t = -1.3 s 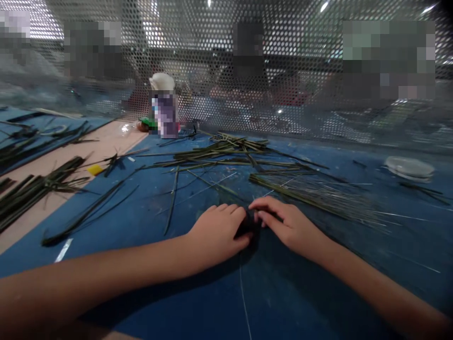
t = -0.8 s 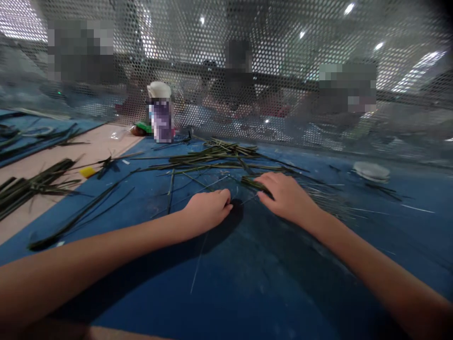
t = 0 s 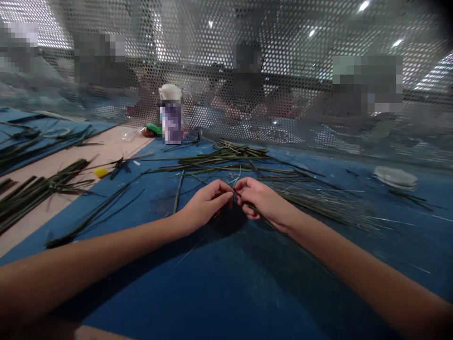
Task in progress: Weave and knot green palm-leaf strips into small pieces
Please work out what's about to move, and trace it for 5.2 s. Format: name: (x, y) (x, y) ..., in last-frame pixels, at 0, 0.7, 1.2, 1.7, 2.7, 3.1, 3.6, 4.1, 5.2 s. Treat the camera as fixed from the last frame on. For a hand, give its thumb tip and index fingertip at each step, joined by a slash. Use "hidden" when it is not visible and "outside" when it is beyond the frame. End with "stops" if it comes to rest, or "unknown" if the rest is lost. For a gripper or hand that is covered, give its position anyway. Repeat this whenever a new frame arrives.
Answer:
green palm-leaf strip piece with thin pale stem: (235, 194) (231, 195) (227, 184) (232, 186) (232, 194) (233, 188) (234, 196) (237, 203) (224, 191)
left hand: (234, 195)/(233, 197) (232, 194)/(228, 196) (221, 182)/(217, 184) (227, 193)/(229, 193) (219, 210)/(226, 205) (224, 196)/(221, 198) (229, 199)/(223, 202) (228, 210)/(226, 208) (221, 189)/(217, 192)
right hand: (241, 199)/(236, 192) (232, 195)/(232, 200) (248, 180)/(251, 183) (235, 184)/(240, 195) (227, 197)/(237, 207) (248, 175)/(241, 180) (255, 168)/(248, 186) (251, 171)/(243, 192) (231, 186)/(231, 209)

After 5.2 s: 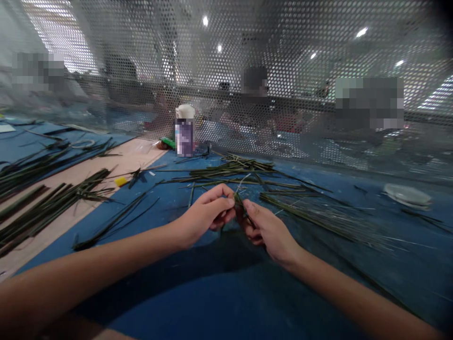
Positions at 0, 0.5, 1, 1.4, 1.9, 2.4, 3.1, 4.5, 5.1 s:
green palm-leaf strip piece with thin pale stem: (237, 203) (225, 196) (223, 196) (234, 205) (239, 210) (241, 213) (234, 205) (242, 203) (240, 204)
left hand: (235, 201)/(232, 204) (221, 184)/(217, 186) (217, 176)/(213, 179) (234, 194)/(230, 199) (244, 201)/(240, 211) (242, 203)/(237, 213) (235, 194)/(231, 201) (240, 207)/(238, 209) (242, 210)/(237, 212)
right hand: (244, 199)/(244, 220) (237, 212)/(238, 222) (238, 215)/(239, 222) (248, 191)/(241, 191) (241, 198)/(240, 207) (244, 195)/(243, 201) (242, 205)/(244, 212) (241, 202)/(250, 214) (238, 205)/(247, 217)

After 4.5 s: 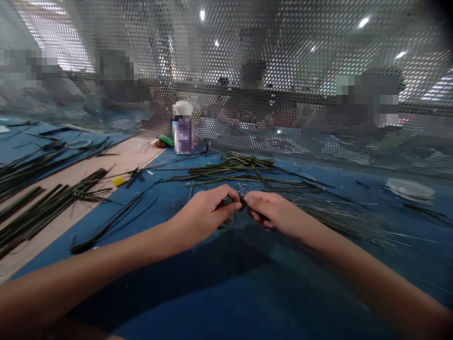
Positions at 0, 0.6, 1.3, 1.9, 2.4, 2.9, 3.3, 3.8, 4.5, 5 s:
green palm-leaf strip piece with thin pale stem: (242, 201) (240, 202) (240, 204) (241, 207) (240, 205) (241, 210) (240, 206) (234, 206) (246, 215) (248, 216)
left hand: (241, 206)/(238, 208) (243, 209)/(238, 212) (243, 204)/(234, 211) (240, 202)/(233, 209) (239, 202)/(234, 207) (243, 206)/(234, 214) (240, 204)/(232, 209) (240, 205)/(231, 210) (251, 221)/(239, 225) (249, 223)/(239, 225)
right hand: (242, 201)/(250, 213) (238, 204)/(248, 216) (247, 196)/(244, 202) (245, 208)/(251, 221) (243, 206)/(237, 209) (245, 192)/(248, 204) (239, 199)/(245, 200) (236, 200)/(240, 208) (253, 194)/(249, 199) (258, 194)/(252, 199)

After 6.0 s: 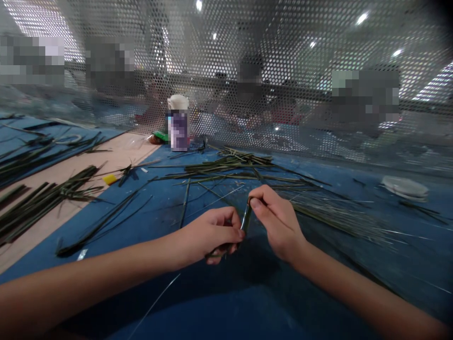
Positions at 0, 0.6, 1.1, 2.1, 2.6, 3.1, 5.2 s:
green palm-leaf strip piece with thin pale stem: (245, 224) (244, 221) (241, 219) (227, 197) (233, 201) (232, 205) (222, 218)
left hand: (247, 236)/(235, 232) (247, 234)/(237, 232) (246, 226)/(235, 227) (225, 183)/(219, 193) (233, 203)/(231, 205) (234, 203)/(228, 211) unknown
right hand: (254, 200)/(250, 209) (251, 198)/(252, 208) (240, 211)/(242, 219) (233, 213)/(239, 219) (234, 204)/(235, 203) (233, 205)/(235, 208) (231, 201)/(235, 207)

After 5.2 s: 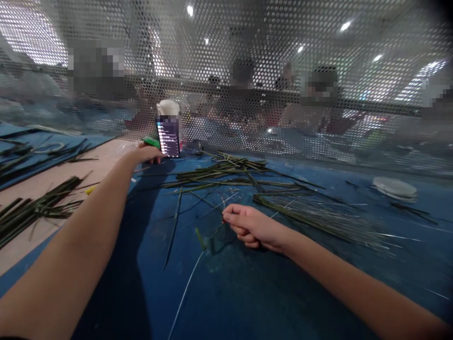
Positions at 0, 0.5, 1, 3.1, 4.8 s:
green palm-leaf strip piece with thin pale stem: (216, 234) (215, 236) (215, 235) (230, 240) (219, 232)

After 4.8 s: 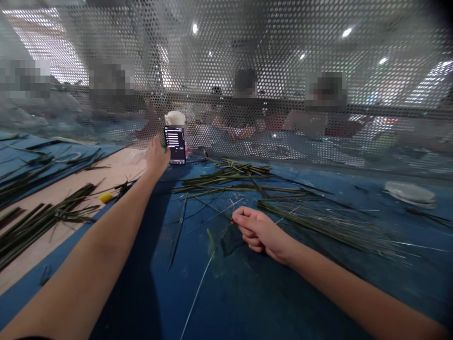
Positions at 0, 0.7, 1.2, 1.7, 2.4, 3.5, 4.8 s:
green palm-leaf strip piece with thin pale stem: (224, 236) (224, 236) (224, 235) (225, 236) (225, 236) (227, 246) (234, 229)
left hand: (175, 148)/(170, 138) (169, 149)/(171, 135) (171, 151)/(175, 140) (170, 150)/(172, 139) (177, 159)/(182, 148) (239, 222)/(233, 237) (239, 223)/(233, 233)
right hand: (232, 215)/(238, 222) (232, 215)/(237, 223) (232, 215)/(237, 223) (232, 217)/(237, 224) (233, 216)/(237, 225) (229, 231)/(232, 236) (237, 229)/(241, 236)

